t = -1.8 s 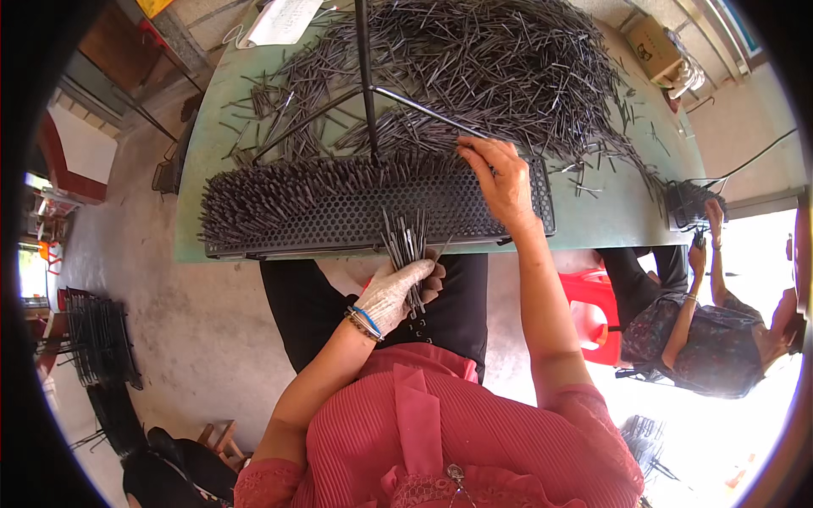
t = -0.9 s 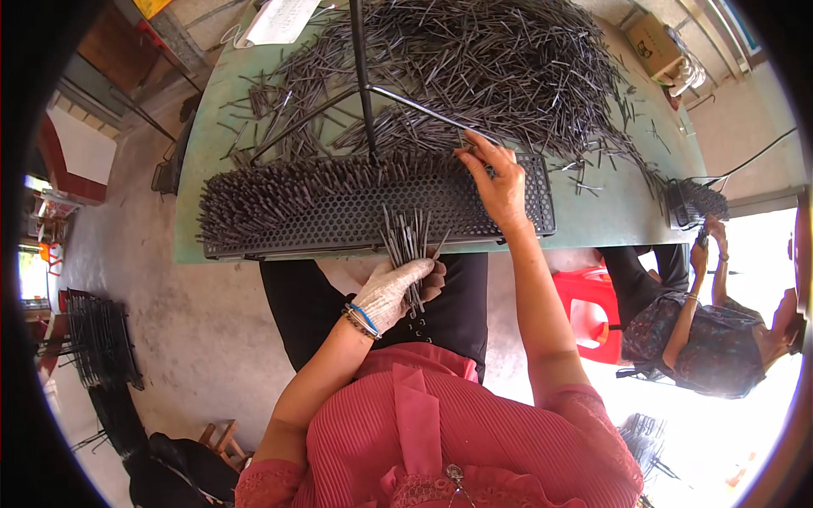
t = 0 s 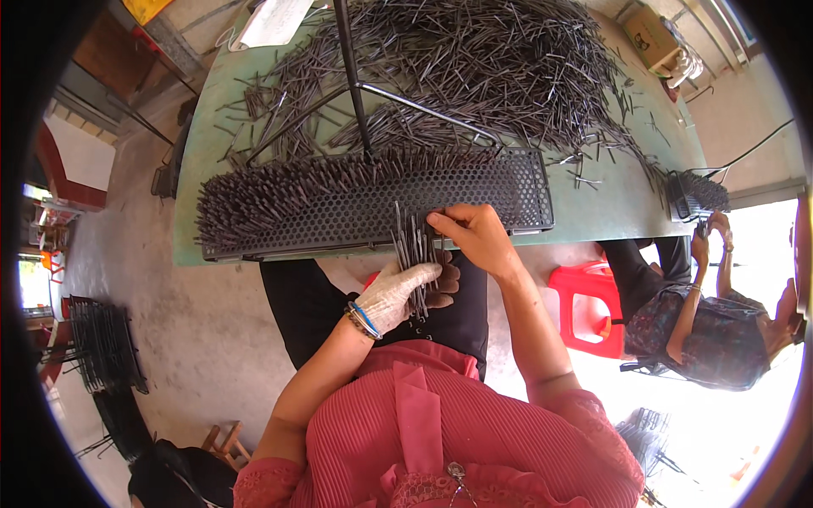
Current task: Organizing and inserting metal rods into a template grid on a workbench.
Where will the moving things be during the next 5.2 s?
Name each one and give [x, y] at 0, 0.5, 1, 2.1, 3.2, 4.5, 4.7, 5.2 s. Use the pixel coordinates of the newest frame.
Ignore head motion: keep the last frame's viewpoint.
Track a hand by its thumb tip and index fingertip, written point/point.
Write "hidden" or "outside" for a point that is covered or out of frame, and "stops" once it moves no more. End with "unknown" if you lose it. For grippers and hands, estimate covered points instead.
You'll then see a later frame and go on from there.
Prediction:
right hand: [434, 220]/[437, 221] [437, 217]/[437, 223] [435, 227]/[436, 234] [482, 157]/[485, 147] [480, 152]/[481, 140] [504, 148]/[511, 140] [500, 151]/[508, 140] [498, 158]/[504, 147]

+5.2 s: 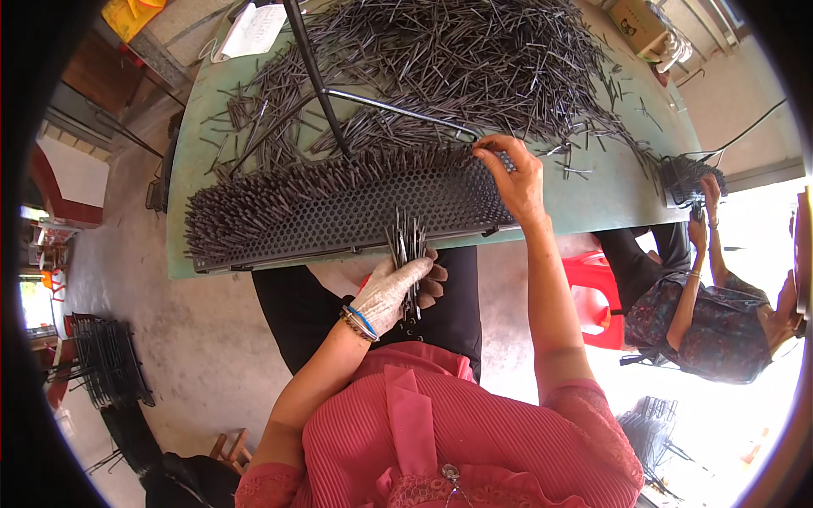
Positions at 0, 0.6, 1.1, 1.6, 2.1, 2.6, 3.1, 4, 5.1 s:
right hand: [479, 153]/[484, 142] [473, 165]/[477, 151] [473, 161]/[474, 152] [475, 155]/[476, 147] [476, 154]/[476, 144] [471, 158]/[467, 147] [469, 156]/[468, 142] [476, 167]/[476, 155] [408, 152]/[409, 141]

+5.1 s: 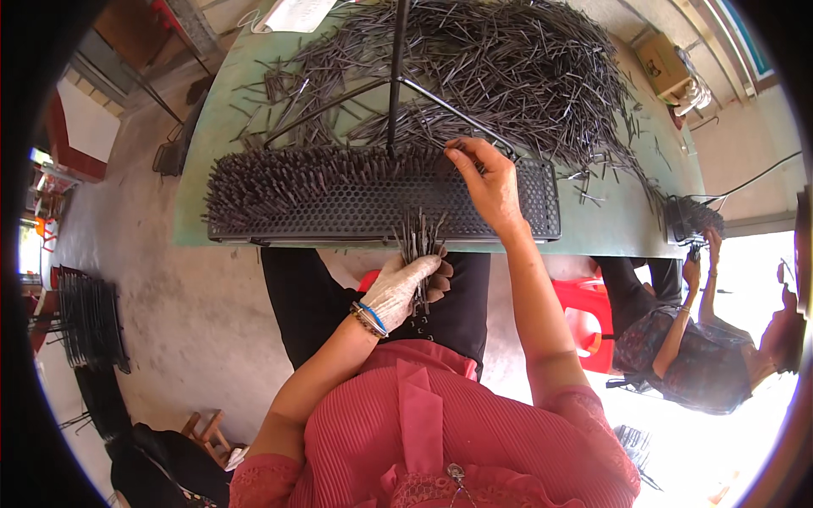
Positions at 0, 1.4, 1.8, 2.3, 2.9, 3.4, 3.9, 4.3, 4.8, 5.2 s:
right hand: [454, 154]/[455, 143] [444, 162]/[448, 153] [441, 164]/[445, 154] [438, 165]/[442, 157] [440, 167]/[443, 159] [440, 163]/[436, 149] [455, 211]/[458, 208] [445, 218]/[448, 222] [494, 150]/[495, 148] [485, 153]/[493, 148]

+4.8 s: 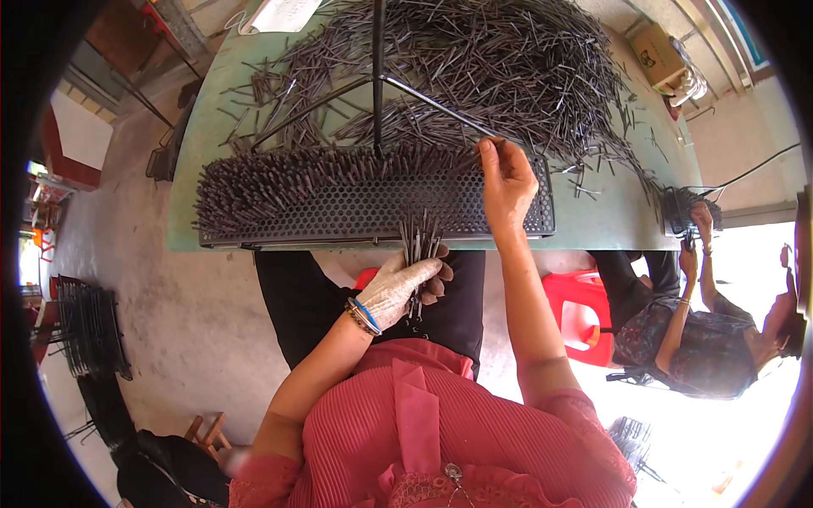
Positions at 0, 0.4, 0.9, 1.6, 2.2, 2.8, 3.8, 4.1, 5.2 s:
right hand: [484, 146]/[485, 144] [475, 149]/[483, 144] [476, 149]/[485, 145] [472, 155]/[475, 149] [446, 157]/[452, 149] [453, 150]/[458, 139] [445, 202]/[452, 197] [444, 217]/[447, 224] [479, 150]/[480, 135]

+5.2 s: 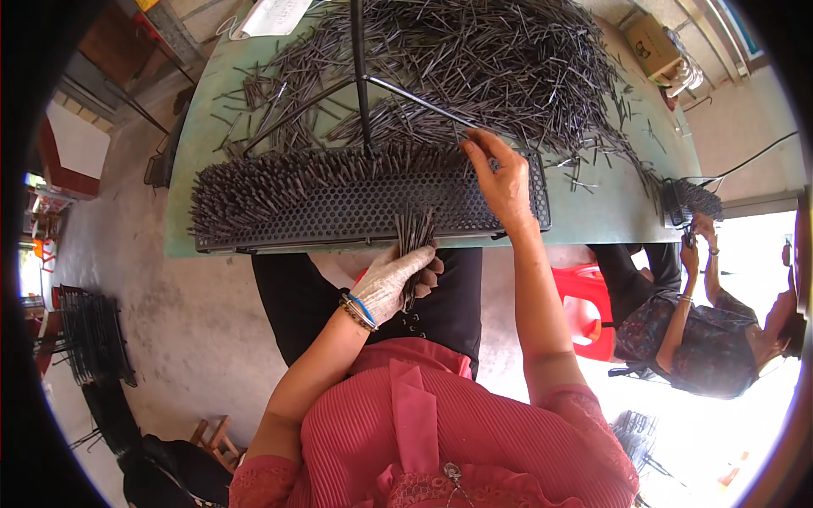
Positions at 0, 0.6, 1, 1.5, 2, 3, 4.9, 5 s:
bundle of thin dark metal rods: [414, 249] [417, 249] [415, 249] [415, 247] [416, 249] [418, 249] [362, 257] [362, 257]
left hand: [426, 250]/[435, 249] [428, 251]/[437, 251] [426, 250]/[437, 249] [424, 247]/[435, 249] [425, 250]/[437, 250] [425, 250]/[436, 251] [368, 254]/[382, 256] [368, 254]/[381, 256]
right hand: [470, 147]/[471, 131] [481, 143]/[478, 130] [480, 148]/[482, 124] [470, 159]/[468, 139] [468, 179]/[477, 174] [504, 155]/[508, 153] [398, 155]/[403, 144] [396, 156]/[401, 145]

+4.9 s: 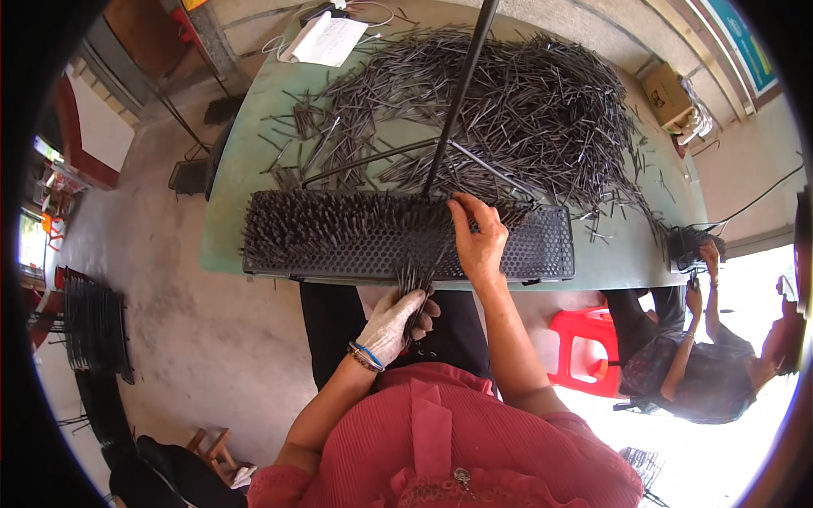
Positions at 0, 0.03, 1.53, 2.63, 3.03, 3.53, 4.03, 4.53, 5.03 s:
bundle of thin dark metal rods: [412, 295] [412, 294] [401, 292] [407, 295] [406, 293] [403, 294] [406, 293] [422, 292] [432, 296]
left hand: [419, 292]/[429, 295] [419, 292]/[429, 295] [409, 291]/[418, 292] [417, 301]/[423, 299] [414, 295]/[422, 294] [410, 296]/[418, 296] [414, 295]/[422, 297] [432, 298]/[438, 297] [444, 300]/[452, 297]
right hand: [454, 206]/[460, 197] [453, 206]/[458, 197] [444, 219]/[447, 209] [467, 236]/[458, 232] [477, 204]/[479, 196] [459, 216]/[463, 206] [468, 218]/[471, 208] [440, 264]/[437, 267] [502, 202]/[498, 195]

